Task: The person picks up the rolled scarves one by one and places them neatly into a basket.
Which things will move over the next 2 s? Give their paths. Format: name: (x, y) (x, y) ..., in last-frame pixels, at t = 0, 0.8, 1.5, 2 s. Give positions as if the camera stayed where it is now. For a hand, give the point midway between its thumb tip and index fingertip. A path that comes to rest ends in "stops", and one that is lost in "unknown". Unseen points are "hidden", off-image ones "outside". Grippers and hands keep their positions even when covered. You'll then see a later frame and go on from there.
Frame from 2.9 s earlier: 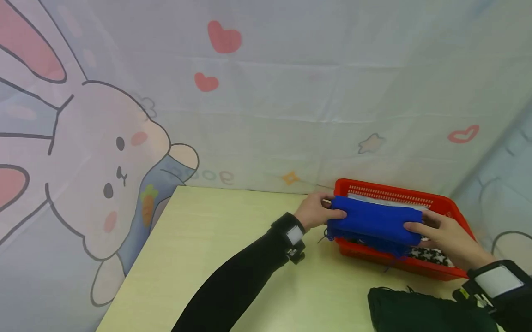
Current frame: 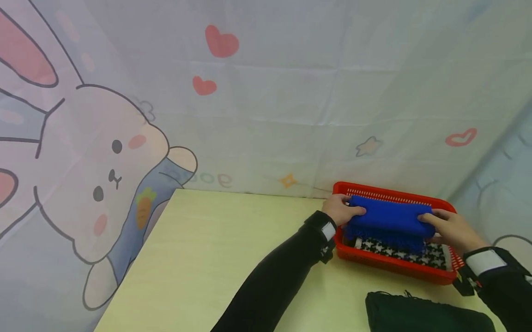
rolled blue scarf: (390, 219) (396, 222) (397, 217) (397, 211)
left hand: (358, 201) (366, 202) (366, 198) (366, 193)

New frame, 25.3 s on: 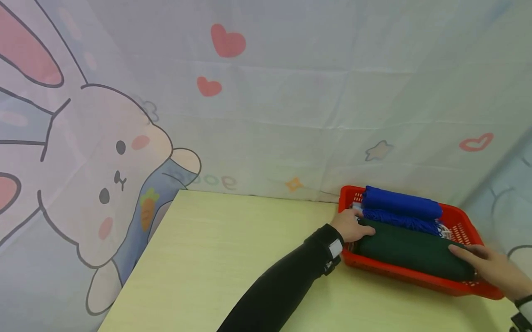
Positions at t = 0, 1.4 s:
left hand: (367, 218) (324, 209)

